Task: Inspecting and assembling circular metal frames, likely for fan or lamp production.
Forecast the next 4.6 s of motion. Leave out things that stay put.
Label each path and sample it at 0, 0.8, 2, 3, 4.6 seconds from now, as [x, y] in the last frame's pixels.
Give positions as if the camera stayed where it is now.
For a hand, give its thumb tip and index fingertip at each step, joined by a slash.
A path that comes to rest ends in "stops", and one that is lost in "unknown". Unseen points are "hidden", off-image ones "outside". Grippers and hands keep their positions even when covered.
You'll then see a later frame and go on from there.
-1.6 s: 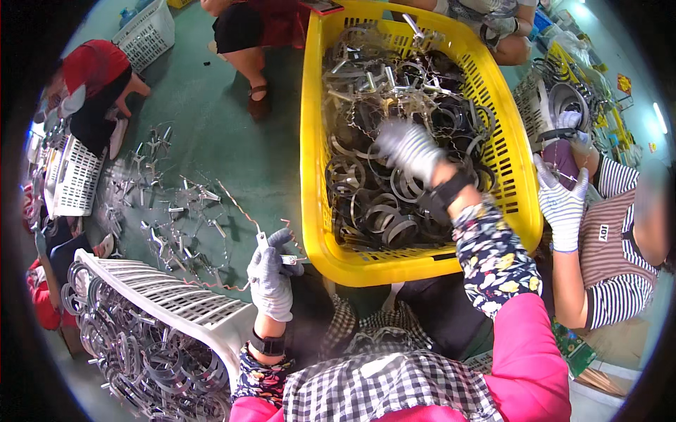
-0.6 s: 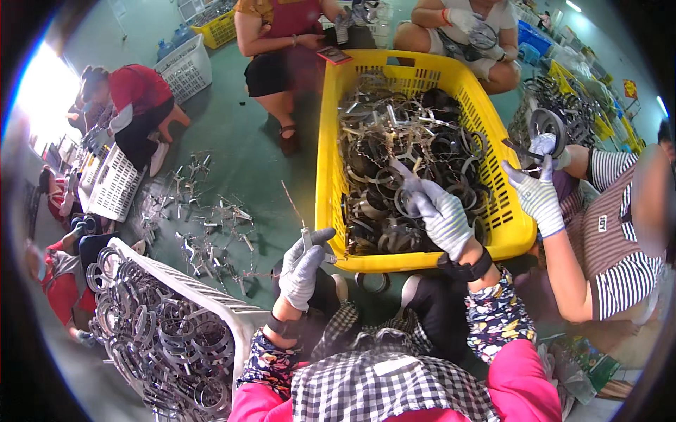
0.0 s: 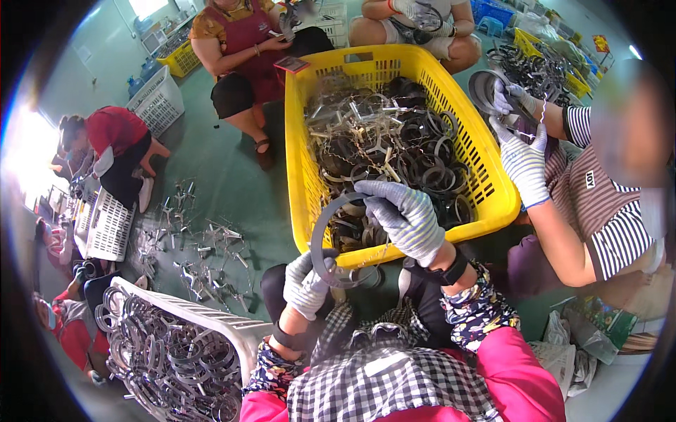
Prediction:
three-pronged metal rack with wavy wires: [323, 271] [329, 254] [323, 270] [284, 265] [315, 281]
dark gray metal ring: [349, 241] [337, 229] [322, 257] [288, 261] [312, 276]
dark gray metal ring: hidden hidden hidden [358, 195] [315, 261]
left hand: [330, 261]/[333, 253] [335, 252]/[334, 253] [327, 254]/[338, 261] [301, 257]/[305, 256] [321, 266]/[324, 252]
right hand: [370, 204]/[364, 189] [351, 261]/[346, 240] [339, 284]/[340, 247] [380, 180]/[374, 179] [332, 283]/[332, 263]

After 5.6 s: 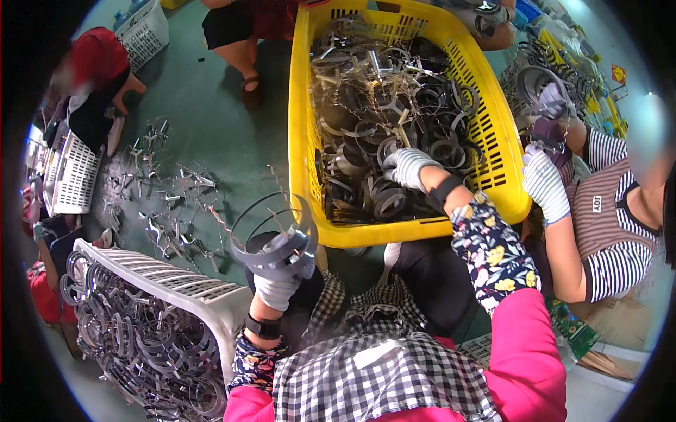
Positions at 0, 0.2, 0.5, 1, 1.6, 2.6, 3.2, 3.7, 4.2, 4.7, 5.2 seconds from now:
three-pronged metal rack with wavy wires: [280, 254] [275, 250] [286, 253] [318, 250] [333, 270] [321, 267] [197, 259] [127, 401] hidden hidden hidden
dark gray metal ring: [274, 242] [272, 241] [285, 246] [326, 248] [334, 270] [326, 266] [186, 250] [124, 397] hidden hidden hidden
dark gray metal ring: [271, 227] [269, 228] [282, 231] [325, 236] [334, 254] [325, 252] [175, 240] [120, 394] hidden hidden hidden
dark gray metal ring: hidden hidden hidden [383, 230] [370, 247] [337, 241] [164, 230] [116, 391] hidden hidden hidden
left hand: [284, 242]/[298, 244] [284, 243]/[294, 249] [288, 240]/[302, 240] [333, 243]/[328, 224] [342, 264]/[340, 246] [327, 258]/[316, 236] [187, 258]/[201, 249] [99, 382]/[99, 380] [83, 355]/[83, 358] [65, 317]/[61, 319] [288, 247]/[290, 234]
right hand: [389, 175]/[386, 168] [367, 179]/[374, 172] [373, 177]/[377, 175] [403, 191]/[398, 173] [399, 214]/[395, 189] [372, 208]/[362, 196] [396, 196]/[388, 195] [391, 198]/[385, 194] [386, 213]/[379, 210] [413, 184]/[404, 182] [406, 146]/[411, 147]

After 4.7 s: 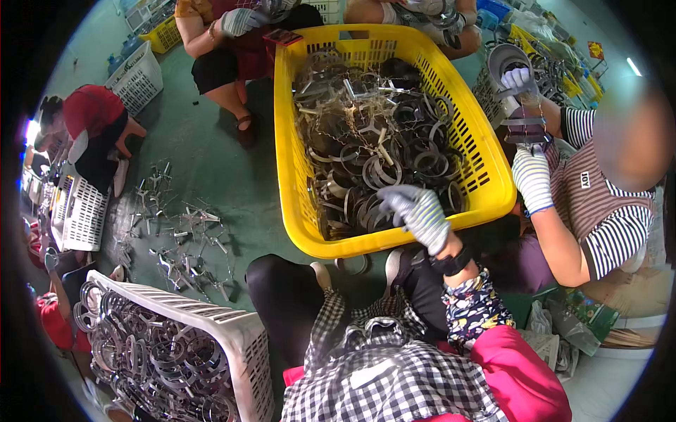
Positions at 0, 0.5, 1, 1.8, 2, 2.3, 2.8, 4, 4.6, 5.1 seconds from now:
three-pronged metal rack with wavy wires: hidden hidden hidden [396, 98] [354, 178] [348, 281] [283, 267] [307, 262] [364, 273] [335, 242]
light silver metal ring: hidden hidden hidden hidden hidden hidden hidden [399, 200] [423, 224] [454, 244]
left hand: [80, 337]/[75, 339] [285, 264]/[286, 251] [288, 265]/[287, 254] [295, 260]/[292, 248] [336, 266]/[318, 231] [343, 289]/[336, 277] [279, 268]/[288, 251] [315, 256]/[314, 231] [359, 267]/[368, 254] [340, 238]/[338, 219]
right hand: [389, 193]/[383, 193] [389, 163]/[394, 164] [386, 119]/[386, 123] [412, 121]/[405, 121] [389, 214]/[382, 202] [374, 298]/[361, 287] [367, 208]/[375, 202] [352, 183]/[340, 182] [405, 197]/[391, 192] [438, 214]/[416, 200]

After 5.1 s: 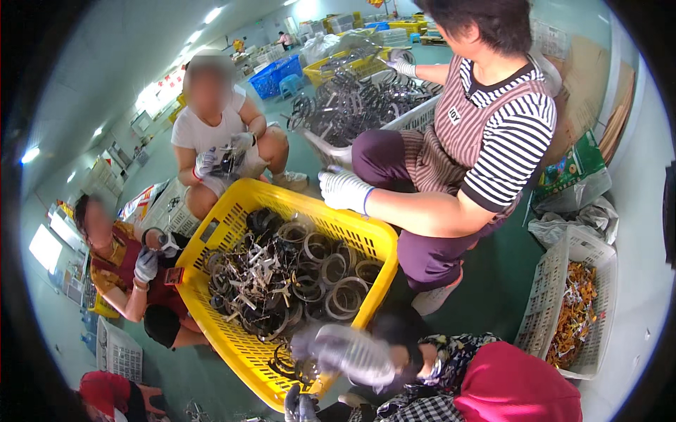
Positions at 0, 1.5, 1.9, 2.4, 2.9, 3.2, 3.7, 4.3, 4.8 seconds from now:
three-pronged metal rack with wavy wires: [306, 399] [300, 412] [298, 402] [302, 409] [319, 400] [327, 402] [303, 396] [303, 402] [305, 404]
light silver metal ring: [354, 356] [340, 420] [344, 388] [311, 386] [309, 383] [322, 380] [310, 386] [296, 401] [297, 400]
left hand: [305, 396]/[296, 385] [292, 404]/[280, 390] [300, 394]/[271, 383] [306, 395]/[274, 382] [327, 392]/[294, 378] [329, 396]/[294, 382] [311, 391]/[274, 380] [294, 394]/[271, 385] [298, 394]/[296, 386]
right hand: [314, 359]/[302, 356] [309, 409]/[290, 405] [319, 360]/[293, 347] [306, 369]/[290, 357] [288, 349]/[285, 341] [289, 328]/[294, 338] [303, 353]/[300, 345] [320, 421]/[306, 410] [324, 411]/[297, 386]

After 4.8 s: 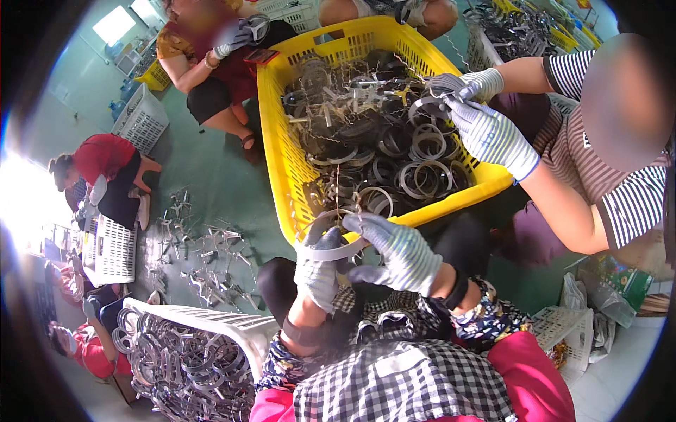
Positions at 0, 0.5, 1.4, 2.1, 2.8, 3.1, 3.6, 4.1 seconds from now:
three-pronged metal rack with wavy wires: [334, 245] [297, 267] [298, 264] [339, 280] [328, 262] [337, 272] [271, 269] [282, 281]
light silver metal ring: [333, 235] [296, 265] [300, 265] [335, 280] [330, 266] [337, 277] [271, 272] [281, 278]
light silver metal ring: hidden hidden [365, 191] [350, 277] [335, 251] [343, 264] [263, 264] [270, 276]
left hand: [338, 229]/[338, 219] [308, 259]/[313, 251] [305, 256]/[305, 239] [344, 277]/[327, 248] [333, 256]/[325, 239] [341, 264]/[331, 240] [279, 263]/[283, 253] [281, 278]/[281, 265]
right hand: [354, 266]/[356, 218] [365, 220]/[356, 196] [383, 163]/[364, 167] [358, 232]/[350, 216] [383, 229]/[378, 213] [353, 229]/[345, 218] [347, 173]/[347, 168] [361, 188]/[367, 184]

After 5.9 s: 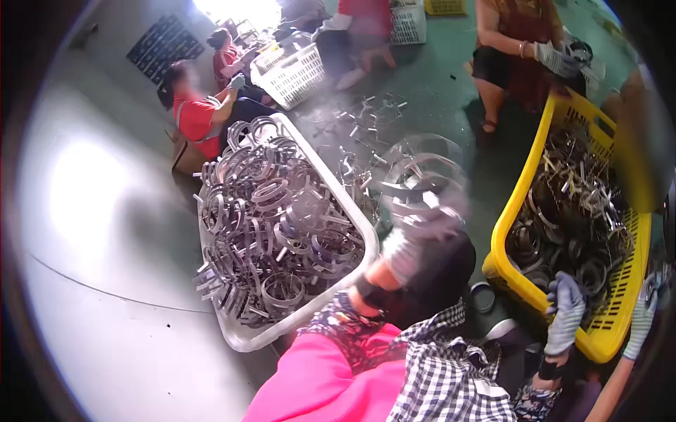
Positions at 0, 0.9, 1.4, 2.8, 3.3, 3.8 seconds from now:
three-pronged metal rack with wavy wires: hidden hidden hidden [574, 195] [474, 245] [453, 252]
left hand: [437, 222]/[445, 208] [348, 152]/[345, 141] [467, 238]/[474, 226] [472, 240]/[478, 228] [485, 242]/[491, 239] [463, 250]/[469, 239]
right hand: [564, 279]/[559, 274] [575, 264]/[569, 261] [553, 219]/[556, 219] [596, 195]/[583, 202] [534, 269]/[531, 267] [517, 238]/[515, 234]

